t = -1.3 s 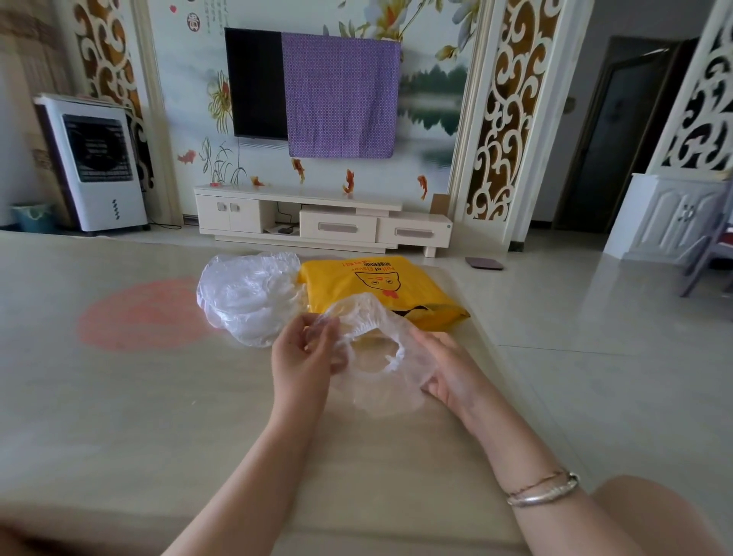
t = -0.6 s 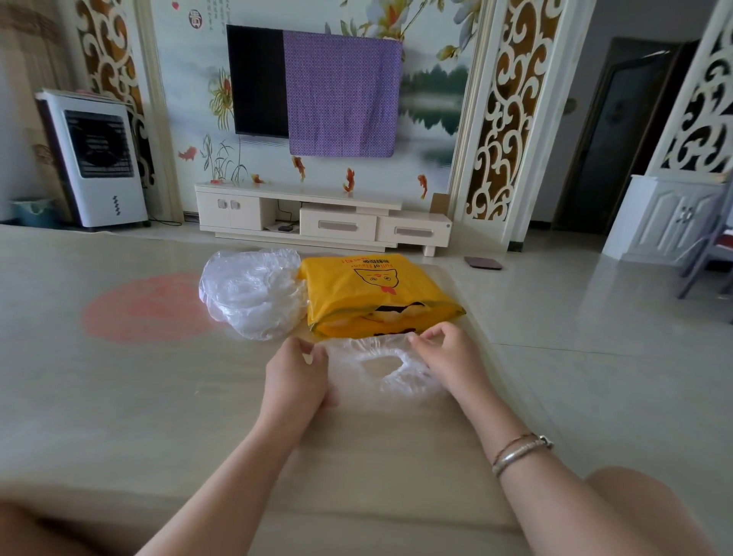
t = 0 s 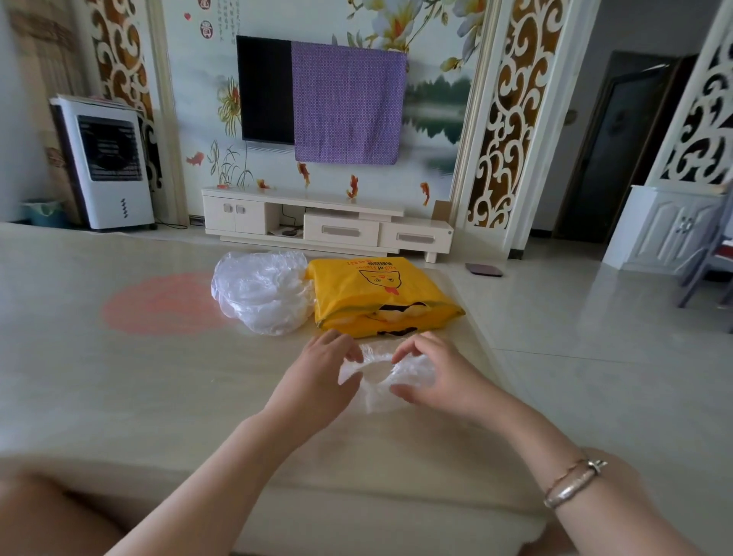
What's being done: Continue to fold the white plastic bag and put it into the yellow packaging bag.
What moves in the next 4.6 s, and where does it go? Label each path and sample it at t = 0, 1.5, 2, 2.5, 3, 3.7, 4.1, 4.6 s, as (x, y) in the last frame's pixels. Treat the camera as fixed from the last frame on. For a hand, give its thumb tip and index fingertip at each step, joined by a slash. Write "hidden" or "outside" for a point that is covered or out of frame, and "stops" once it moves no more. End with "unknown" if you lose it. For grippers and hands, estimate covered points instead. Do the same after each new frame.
translucent white plastic bag: (383, 374) (376, 363) (369, 369) (375, 351) (371, 346) (390, 373) (383, 363) (381, 364)
left hand: (362, 368)/(363, 358) (337, 335)/(329, 358) (310, 346)/(313, 339) (385, 290)/(385, 304) (372, 334)/(365, 325) (381, 366)/(386, 362) (378, 342)/(365, 353) (363, 358)/(356, 348)
right hand: (387, 386)/(391, 361) (407, 344)/(419, 362) (404, 348)/(425, 352) (406, 330)/(443, 329) (431, 321)/(443, 300) (403, 395)/(394, 389) (389, 356)/(405, 358) (385, 383)/(378, 359)

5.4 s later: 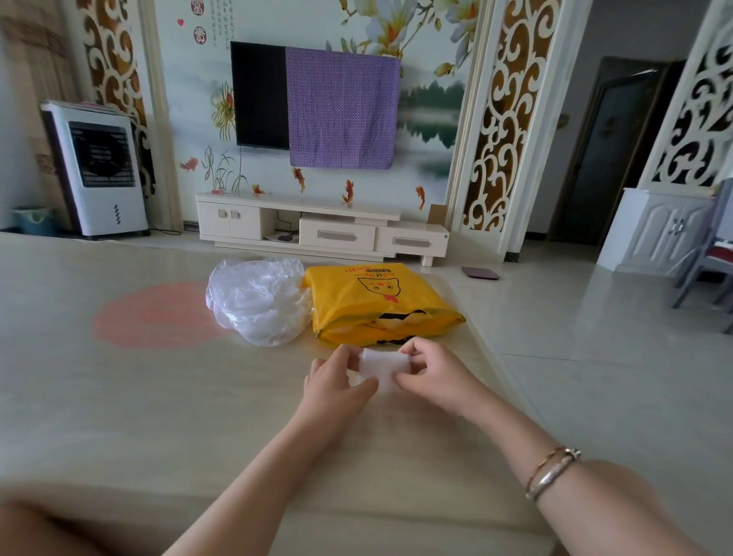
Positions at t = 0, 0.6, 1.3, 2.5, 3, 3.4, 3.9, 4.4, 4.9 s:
translucent white plastic bag: (384, 367) (377, 373) (379, 379) (346, 332) hidden hidden hidden hidden hidden
left hand: (379, 376)/(369, 363) (352, 354)/(345, 349) (371, 359)/(367, 339) (331, 334)/(340, 325) (322, 345)/(331, 332) (322, 345)/(339, 337) (223, 331)/(245, 322) (208, 335)/(223, 324) (234, 304)/(232, 289)
right hand: (390, 374)/(396, 364) (383, 360)/(393, 346) (384, 362)/(381, 342) (359, 329)/(348, 326) (344, 333)/(347, 331) (380, 339)/(371, 315) (333, 305)/(319, 316) (253, 309)/(249, 309) (292, 279)/(264, 264)

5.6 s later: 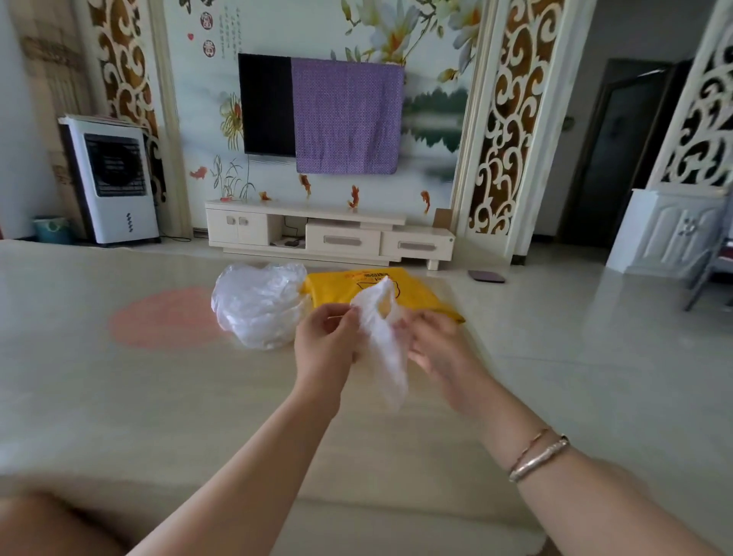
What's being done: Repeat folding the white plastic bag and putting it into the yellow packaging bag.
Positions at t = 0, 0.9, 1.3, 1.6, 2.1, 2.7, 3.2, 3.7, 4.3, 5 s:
translucent white plastic bag: (383, 332) (401, 376) (374, 352) (384, 344) (370, 355) (361, 385) (371, 397) (372, 400) (366, 375) (348, 378)
left hand: (354, 310)/(360, 312) (379, 331)/(371, 335) (385, 321)/(349, 313) (344, 325)/(335, 315) (308, 331)/(316, 338) (339, 370)/(343, 341) (345, 423)/(336, 367) (353, 442)/(348, 394) (317, 361)/(313, 380) (270, 363)/(278, 347)
right hand: (399, 311)/(394, 322) (404, 307)/(401, 321) (392, 358)/(389, 358) (428, 325)/(426, 335) (407, 329)/(415, 348) (379, 353)/(375, 343) (399, 414)/(407, 368) (404, 432)/(392, 399) (409, 359)/(407, 383) (398, 361)/(408, 371)

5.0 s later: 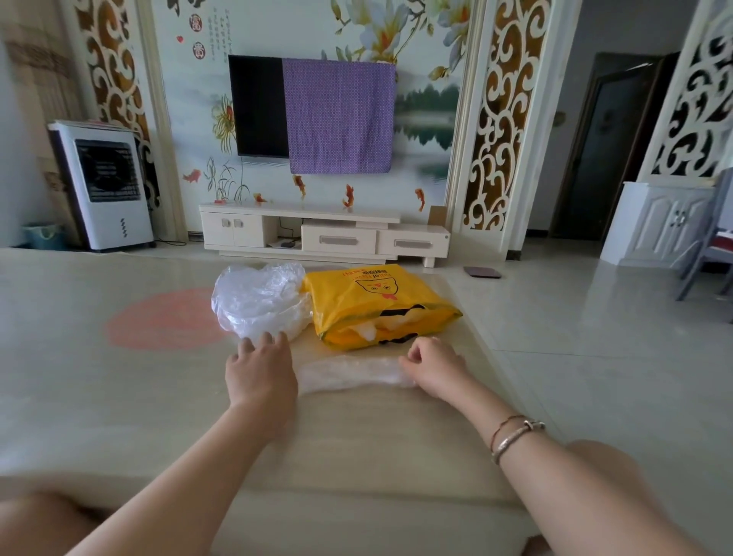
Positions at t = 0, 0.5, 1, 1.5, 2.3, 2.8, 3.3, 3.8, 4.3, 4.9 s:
translucent white plastic bag: (349, 373) (369, 364) (361, 359) (373, 383) (367, 369) (364, 367) (365, 367) (367, 374) (367, 367) hidden
yellow packaging bag: (376, 305) (376, 305) (376, 305) (376, 305) (376, 305) (376, 305) (376, 305) (376, 305) (376, 305) (361, 286)
left hand: (272, 360)/(279, 344) (373, 313)/(394, 330) (350, 351)/(342, 341) (352, 390)/(363, 377) (356, 378)/(341, 363) (352, 363)/(336, 347) (361, 361)/(348, 353) (348, 350)/(336, 346) (348, 331)/(336, 338) (331, 334)/(333, 329)
right hand: (398, 354)/(408, 363) (413, 296)/(418, 303) (381, 386)/(373, 338) (389, 408)/(384, 407) (378, 373)/(366, 363) (370, 381)/(364, 367) (376, 356)/(378, 361) (376, 356)/(385, 349) (381, 353)/(386, 350) (338, 334)/(338, 335)

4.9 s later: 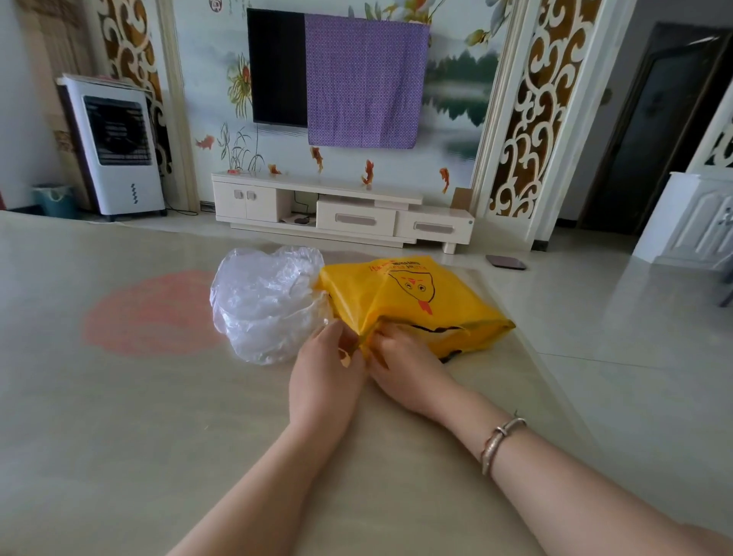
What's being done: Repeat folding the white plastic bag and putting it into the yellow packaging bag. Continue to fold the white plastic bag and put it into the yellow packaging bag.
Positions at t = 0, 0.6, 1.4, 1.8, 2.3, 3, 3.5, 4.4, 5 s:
translucent white plastic bag: hidden hidden hidden hidden (262, 282) (417, 364) (451, 376) (422, 368) (432, 439)
left hand: (356, 352)/(359, 346) (351, 362)/(351, 355) (223, 350)/(235, 339) (223, 346)/(234, 332) (250, 330)/(233, 306) (420, 358)/(413, 356) (409, 331)/(393, 337) (364, 343)/(376, 361) (380, 312)/(397, 330)
right hand: (364, 349)/(363, 347) (388, 372)/(370, 354) (285, 338)/(272, 322) (263, 316)/(260, 306) (303, 293)/(276, 276) (427, 354)/(416, 361) (477, 328)/(476, 344) (472, 338)/(467, 351) (446, 361)/(447, 386)

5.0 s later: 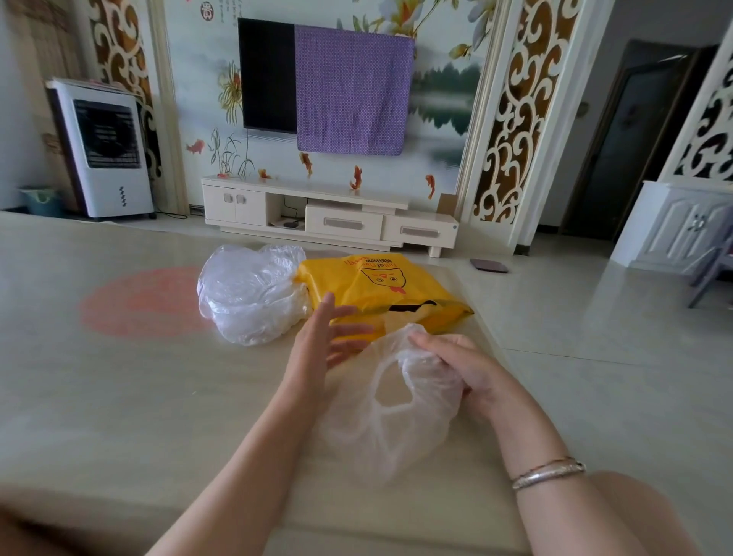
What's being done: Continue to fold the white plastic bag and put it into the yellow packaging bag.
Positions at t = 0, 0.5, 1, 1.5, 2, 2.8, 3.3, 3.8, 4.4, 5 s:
translucent white plastic bag: (392, 401) (377, 391) (405, 370) (410, 396) (402, 399) (383, 379) (372, 381) (406, 354) (397, 398) (389, 378)
left hand: (345, 291)/(364, 310) (366, 327)/(365, 341) (384, 345)/(369, 364) (368, 371)/(374, 345) (379, 427)/(382, 392) (336, 359)/(329, 356) (343, 364)/(306, 350) (339, 349)/(359, 335) (421, 357)/(431, 354) (378, 373)/(367, 361)
right hand: (405, 335)/(405, 358) (409, 330)/(403, 360) (444, 335)/(441, 346) (435, 365)/(430, 351) (433, 435)/(424, 397) (421, 357)/(437, 366) (415, 360)/(436, 376) (439, 318)/(471, 333) (436, 324)/(454, 333) (405, 423)/(400, 368)

